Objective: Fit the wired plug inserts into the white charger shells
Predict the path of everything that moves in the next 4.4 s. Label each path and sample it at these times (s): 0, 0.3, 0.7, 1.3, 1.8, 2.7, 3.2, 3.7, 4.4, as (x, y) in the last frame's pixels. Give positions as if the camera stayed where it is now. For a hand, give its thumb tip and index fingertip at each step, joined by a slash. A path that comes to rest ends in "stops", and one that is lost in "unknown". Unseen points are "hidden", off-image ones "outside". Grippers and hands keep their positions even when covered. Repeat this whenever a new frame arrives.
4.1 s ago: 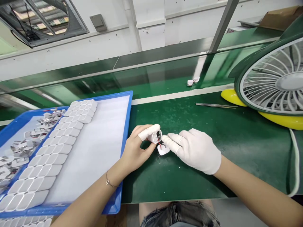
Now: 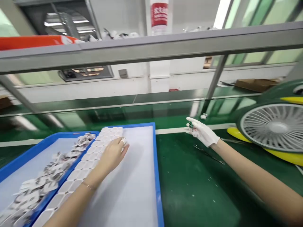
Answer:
white charger shell: (123, 143) (187, 168) (192, 162) (186, 164) (189, 165) (192, 166) (185, 163) (185, 163) (189, 161)
wired plug insert: (191, 127) (209, 154) (211, 147) (203, 158) (201, 162) (201, 164) (206, 154) (212, 158) (205, 159)
left hand: (129, 146)/(128, 147) (195, 174)/(188, 153) (206, 164)/(198, 155) (194, 169)/(187, 156) (193, 169)/(191, 157) (194, 169)/(194, 159) (189, 167)/(185, 158) (190, 167)/(186, 158) (191, 164)/(189, 152)
right hand: (190, 124)/(184, 121) (207, 154)/(201, 137) (210, 150)/(205, 140) (202, 162)/(199, 152) (204, 165)/(193, 153) (205, 167)/(195, 151) (204, 160)/(196, 147) (208, 153)/(198, 156) (205, 164)/(202, 155)

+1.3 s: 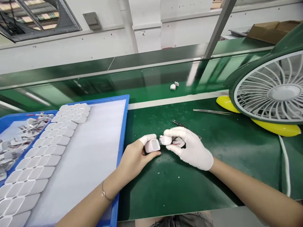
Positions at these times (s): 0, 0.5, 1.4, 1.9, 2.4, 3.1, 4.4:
white charger shell: (152, 146) (153, 148) (156, 150) (151, 146) (151, 146) (153, 146) (160, 151)
wired plug insert: (169, 141) (164, 147) (165, 149) (173, 136) (178, 141) (170, 144) (170, 149)
left hand: (159, 152)/(155, 137) (158, 152)/(158, 139) (159, 152)/(161, 141) (155, 149)/(153, 139) (156, 149)/(154, 140) (155, 148)/(154, 136) (161, 155)/(168, 145)
right hand: (168, 145)/(164, 135) (170, 148)/(155, 138) (172, 148)/(158, 135) (169, 145)/(165, 128) (173, 138)/(164, 139) (170, 148)/(166, 139) (169, 149)/(169, 124)

